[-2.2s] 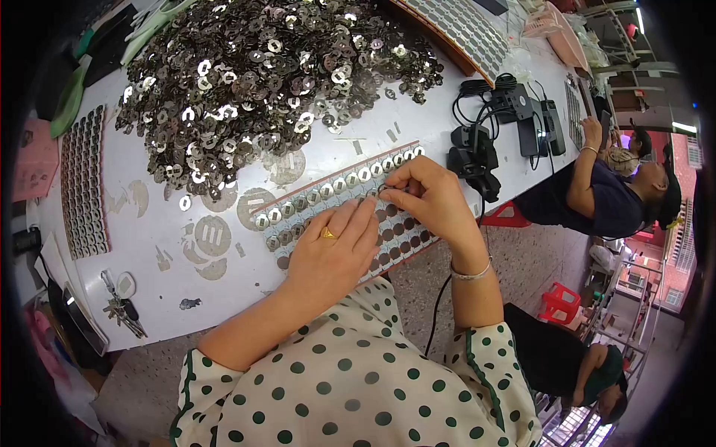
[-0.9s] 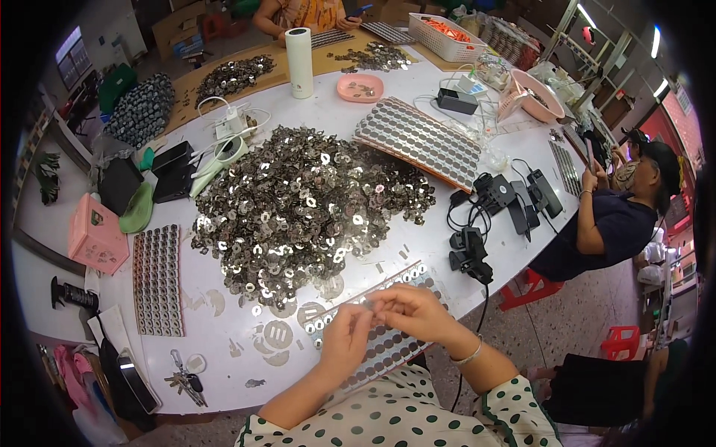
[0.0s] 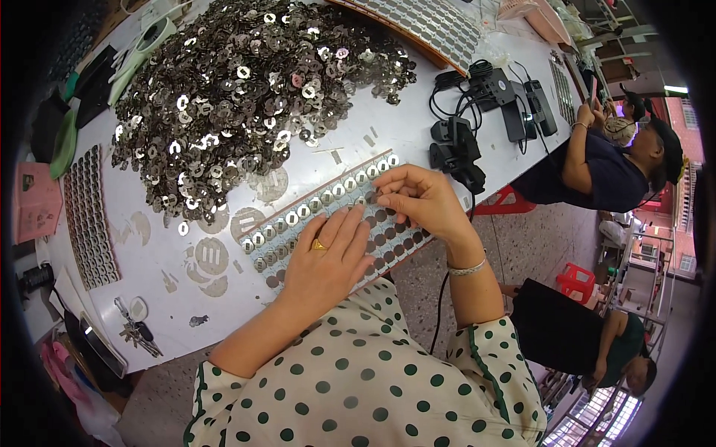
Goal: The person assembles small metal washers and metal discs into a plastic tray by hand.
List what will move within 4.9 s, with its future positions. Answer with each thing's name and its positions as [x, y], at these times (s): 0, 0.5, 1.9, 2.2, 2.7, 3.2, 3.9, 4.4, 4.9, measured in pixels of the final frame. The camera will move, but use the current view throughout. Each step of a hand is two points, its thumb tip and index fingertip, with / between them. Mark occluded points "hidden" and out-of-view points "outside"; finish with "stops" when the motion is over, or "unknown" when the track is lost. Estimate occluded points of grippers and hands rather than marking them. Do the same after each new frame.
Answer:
small metal washer: [378, 192] [380, 189] [362, 201] stops
small metal washer: hidden hidden hidden [334, 122] [365, 141] [366, 133] [329, 189] [329, 192] [387, 175]
right hand: [381, 199]/[376, 187] [390, 190]/[382, 180] [362, 146]/[361, 131] [343, 127]/[339, 114] [368, 146]/[366, 133] [374, 132]/[371, 127] [337, 192]/[327, 178] [337, 207]/[337, 195] [388, 176]/[388, 170]

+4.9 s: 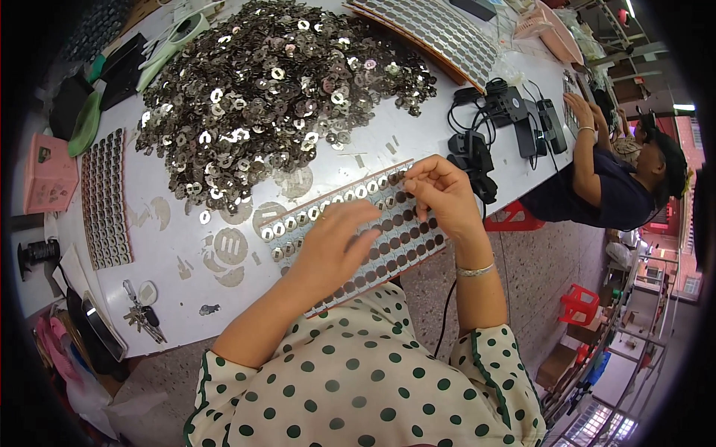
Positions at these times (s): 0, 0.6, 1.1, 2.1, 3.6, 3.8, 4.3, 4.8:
small metal washer: [405, 182] [391, 197] [394, 202] hidden hidden hidden [386, 198] [386, 198]
small metal washer: hidden hidden hidden [336, 166] [357, 212] [397, 180] [394, 194] [393, 198]
left hand: [374, 236]/[376, 216] [392, 275]/[390, 228] [398, 278]/[392, 231] [396, 277]/[392, 230] [348, 225]/[331, 195] [363, 234]/[351, 199] [388, 273]/[390, 230] [394, 279]/[390, 231]
right hand: [406, 182]/[406, 177] [407, 198]/[403, 193] [402, 204]/[407, 195] [347, 173]/[338, 167] [368, 213]/[363, 192] [404, 187]/[397, 175] [409, 195]/[406, 188] [402, 201]/[409, 191]

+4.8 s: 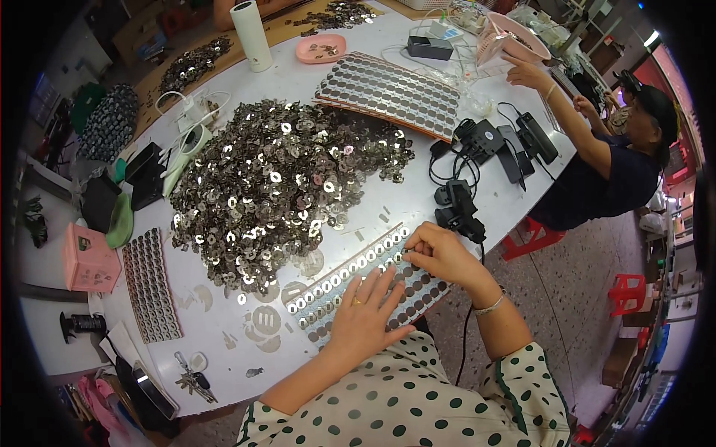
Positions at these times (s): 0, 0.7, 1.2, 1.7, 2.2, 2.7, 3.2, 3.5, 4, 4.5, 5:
left hand: [413, 327]/[400, 286] [411, 328]/[399, 285] [406, 336]/[394, 292] [408, 328]/[393, 286] [405, 321]/[391, 278] [398, 319]/[387, 274] [403, 322]/[389, 280] [403, 324]/[389, 282] [399, 323]/[387, 278] [397, 324]/[384, 279] [400, 326]/[389, 285]
right hand: [407, 257]/[411, 247] [423, 191]/[419, 159] [402, 37]/[415, 30] [435, 6]/outside [502, 167]/[498, 151] [470, 103]/[470, 100] [463, 109]/[467, 110] [458, 124]/[463, 118] [486, 86]/[494, 67] [428, 187]/[419, 171] [413, 199]/[406, 181]

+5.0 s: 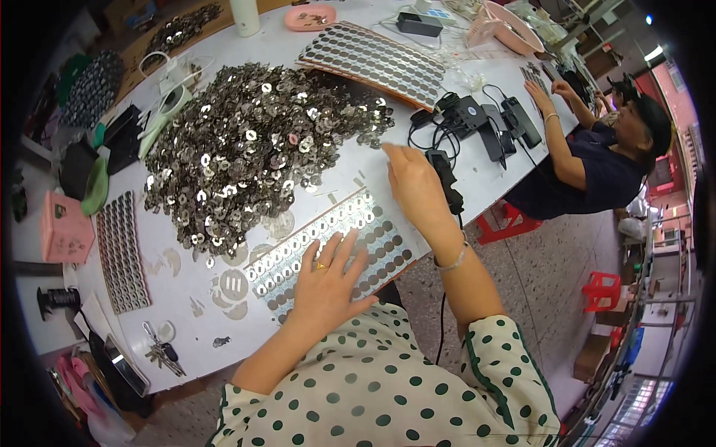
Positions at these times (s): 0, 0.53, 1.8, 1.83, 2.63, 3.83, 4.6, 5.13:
small metal washer: hidden [359, 139] [366, 156] [368, 160] [370, 229] [386, 219] [385, 217] hidden
left hand: [372, 299]/[362, 255] [378, 304]/[367, 260] [336, 356]/[328, 344] [329, 356]/[321, 343] [351, 266]/[347, 239] [383, 303]/[373, 263] [384, 300]/[374, 263] [392, 295]/[383, 252]
right hand: [391, 168]/[385, 150] [364, 149]/[359, 137] [370, 158]/[364, 147] [375, 160]/[369, 149] [374, 233]/[370, 209] [387, 221]/[384, 212] [388, 222]/[388, 212] [375, 170]/[372, 155]

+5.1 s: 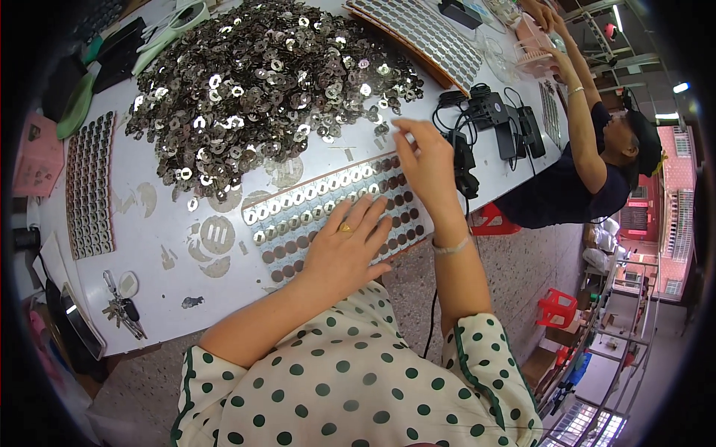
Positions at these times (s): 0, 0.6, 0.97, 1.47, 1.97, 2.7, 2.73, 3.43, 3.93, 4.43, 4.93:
tray with rows of round discs: [339, 219] [341, 220] [345, 217] [356, 207] [364, 207] [353, 210] [353, 211] [347, 215] [352, 212] stops
small metal washer: hidden [370, 115] [362, 123] [395, 102] [497, 69] [325, 185] [322, 191] [301, 241] [302, 241] [300, 241] hidden
left hand: [386, 269]/[387, 222] [328, 291]/[319, 249] [337, 280]/[326, 243] [333, 278]/[324, 239] [333, 279]/[322, 240] [313, 285]/[297, 255] [314, 285]/[297, 255] [325, 293]/[311, 265] [326, 295]/[310, 267] [328, 293]/[307, 258] [322, 268]/[306, 239]
right hand: [397, 136]/[397, 120] [371, 122]/[374, 116] [361, 130]/[370, 125] [405, 110]/[406, 97] [500, 73]/[502, 70] [332, 192]/[329, 178] [329, 198]/[326, 184] [310, 245]/[306, 237] [308, 249]/[310, 237] [351, 147]/[349, 134] [335, 142]/[335, 130]

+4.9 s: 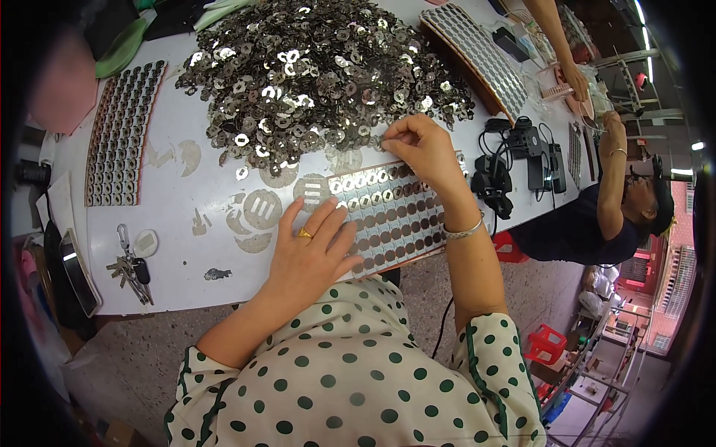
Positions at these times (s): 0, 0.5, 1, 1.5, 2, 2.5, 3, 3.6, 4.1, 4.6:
small metal washer: [381, 141] [390, 151] [389, 166] [359, 228] [357, 228] [338, 227] [373, 228] [366, 224] stops
left hand: [357, 263]/[347, 231] [363, 231]/[358, 197] [338, 177]/[351, 161] [333, 262]/[349, 236] [335, 264]/[349, 236] [336, 230]/[336, 191] [360, 232]/[363, 220] [364, 270]/[356, 232] [368, 284]/[355, 234] [367, 284]/[358, 232]
right hand: [389, 145]/[391, 133] [399, 152]/[396, 142] [398, 161]/[393, 154] [368, 234]/[368, 225] [364, 238]/[366, 225] [355, 243]/[351, 224] [384, 226]/[378, 217] [377, 231]/[373, 221] [373, 231]/[374, 220] [376, 225]/[380, 213]

